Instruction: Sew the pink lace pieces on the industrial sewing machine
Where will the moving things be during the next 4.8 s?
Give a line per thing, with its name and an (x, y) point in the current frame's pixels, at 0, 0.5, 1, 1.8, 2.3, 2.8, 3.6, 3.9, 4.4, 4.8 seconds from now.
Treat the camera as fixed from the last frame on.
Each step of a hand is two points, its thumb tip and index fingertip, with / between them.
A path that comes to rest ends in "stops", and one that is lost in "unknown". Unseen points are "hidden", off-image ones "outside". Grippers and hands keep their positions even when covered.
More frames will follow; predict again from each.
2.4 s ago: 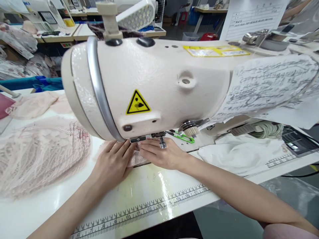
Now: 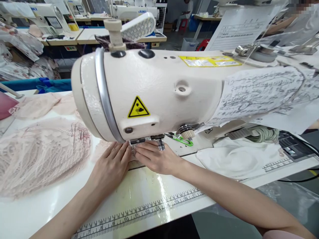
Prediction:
pink lace piece: (125, 150) (124, 149) (124, 149) (124, 153) (122, 155) (124, 158) (126, 158) (127, 157) (128, 155) (129, 155)
left hand: (128, 159)/(131, 147) (131, 160)/(135, 147) (131, 157)/(136, 148) (122, 160)/(128, 149) (123, 162)/(130, 160) (130, 170)/(137, 149) (131, 165)/(137, 146) (133, 164)/(137, 146) (134, 160)/(141, 145) (131, 159)/(140, 151)
right hand: (142, 153)/(139, 154) (144, 150)/(142, 148) (147, 145)/(142, 145) (139, 156)/(135, 156) (134, 169)/(133, 171) (135, 171)/(133, 171) (139, 165)/(138, 166) (143, 159)/(141, 161) (145, 153)/(142, 154) (144, 154)/(140, 156)

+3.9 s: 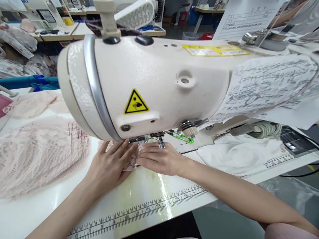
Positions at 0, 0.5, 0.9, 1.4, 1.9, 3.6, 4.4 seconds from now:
pink lace piece: (126, 156) (127, 153) (129, 153) (124, 152) (124, 150) (118, 146) (117, 145)
left hand: (133, 162)/(137, 144) (134, 159)/(141, 143) (131, 158)/(139, 149) (123, 152)/(126, 149) (125, 152)/(126, 144) (128, 155)/(133, 144) (128, 153)/(133, 140)
right hand: (143, 157)/(141, 159) (145, 151)/(142, 153) (144, 152)/(140, 155) (137, 156)/(134, 159) (140, 151)/(136, 155) (140, 149)/(136, 141) (139, 153)/(136, 142)

